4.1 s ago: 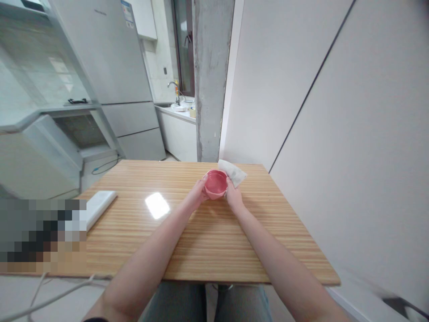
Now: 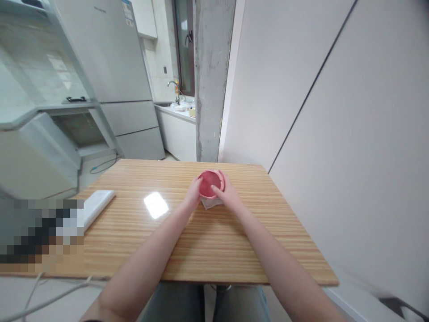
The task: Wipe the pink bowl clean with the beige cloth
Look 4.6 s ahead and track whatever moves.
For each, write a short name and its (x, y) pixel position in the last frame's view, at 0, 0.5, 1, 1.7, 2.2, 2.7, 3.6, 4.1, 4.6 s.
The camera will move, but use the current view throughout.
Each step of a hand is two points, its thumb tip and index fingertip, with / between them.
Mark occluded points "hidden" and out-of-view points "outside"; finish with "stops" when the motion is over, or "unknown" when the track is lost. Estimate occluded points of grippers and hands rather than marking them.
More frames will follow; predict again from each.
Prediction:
pink bowl: (210, 184) (255, 178) (256, 181) stops
beige cloth: (212, 202) (213, 189) (212, 191) (214, 194) (208, 189) stops
left hand: (203, 177)/(206, 176) (220, 204)/(218, 198) (216, 201)/(215, 202) (207, 184)/(205, 184) (189, 177)/(189, 177) (184, 185)/(182, 180) (183, 183)/(186, 177) (187, 186)/(178, 186) unknown
right hand: (211, 185)/(217, 171) (263, 176)/(261, 172) (265, 179)/(263, 175) (248, 172)/(246, 168) (227, 190)/(226, 191) (230, 190)/(231, 175) (233, 192)/(230, 183) (231, 193)/(234, 185) (231, 194)/(230, 189)

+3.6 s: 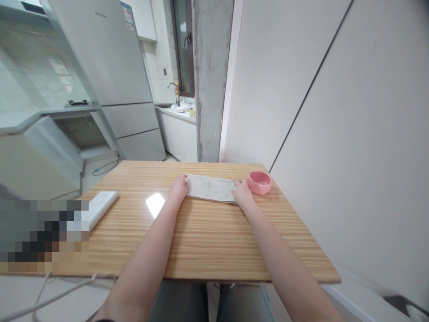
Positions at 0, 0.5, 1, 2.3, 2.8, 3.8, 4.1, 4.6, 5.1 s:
pink bowl: (259, 182) (259, 182) (259, 182) (259, 182) (259, 182) (259, 182) (259, 182) (260, 180) (213, 178)
beige cloth: (210, 189) (210, 188) (209, 188) (213, 190) (270, 218) (276, 219) stops
left hand: (185, 183)/(188, 177) (189, 186)/(181, 186) unknown
right hand: (235, 191)/(232, 182) (233, 193)/(236, 184) (233, 194)/(232, 189) (222, 191)/(218, 183) (289, 223)/(274, 218) (212, 195)/(203, 189) (223, 188)/(215, 181) (251, 183)/(254, 185) (216, 190)/(211, 187)

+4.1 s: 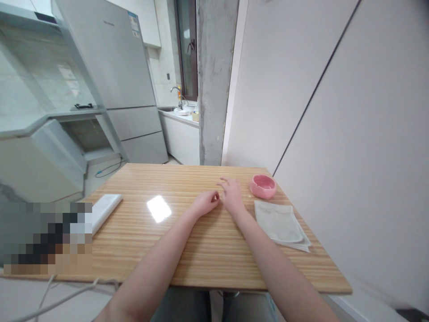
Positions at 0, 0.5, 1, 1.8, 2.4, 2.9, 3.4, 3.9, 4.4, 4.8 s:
pink bowl: (263, 187) (264, 184) (217, 182) (153, 183) stops
beige cloth: (280, 224) (280, 224) (280, 224) (284, 226) (216, 217) (140, 219) (128, 221) stops
left hand: (217, 201)/(219, 201) (218, 199)/(220, 201) (216, 195)/(217, 193) (162, 190)/(158, 189) (207, 209)/(202, 191) (125, 216)/(134, 203) (203, 200)/(207, 194) (219, 202)/(224, 200) stops
right hand: (227, 192)/(219, 185) (255, 187)/(258, 189) (219, 193)/(215, 191) (253, 208)/(252, 207) (208, 197)/(215, 199) (222, 187)/(223, 187) (223, 188)/(220, 186) (218, 198)/(211, 193) stops

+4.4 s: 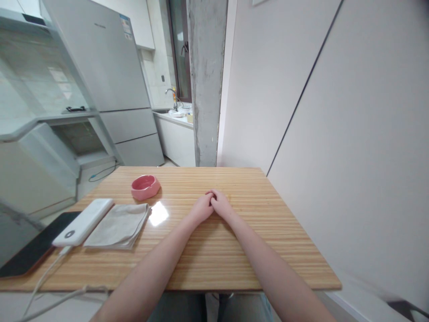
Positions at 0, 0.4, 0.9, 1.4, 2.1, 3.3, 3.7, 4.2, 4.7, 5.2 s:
pink bowl: (145, 187) (145, 187) (145, 187) (145, 186) (209, 194) (210, 198) (209, 199) (208, 201) (204, 187) (199, 184)
beige cloth: (119, 225) (119, 225) (119, 225) (119, 225) (119, 225) (137, 232) (204, 204) (209, 191) stops
left hand: (213, 205)/(218, 201) (213, 205)/(218, 200) (209, 201)/(214, 197) (160, 189)/(154, 185) (210, 205)/(208, 206) (136, 221)/(127, 220) (202, 190)/(198, 186) (202, 191)/(206, 189) (203, 186)/(200, 181) (200, 189)/(197, 175)
right hand: (213, 200)/(205, 196) (213, 200)/(204, 196) (212, 200)/(205, 194) (213, 197)/(207, 190) (218, 185)/(215, 182) (223, 183)/(221, 181) (208, 197)/(206, 190) (211, 201)/(209, 200) (208, 201)/(206, 198) (204, 197)/(201, 194)

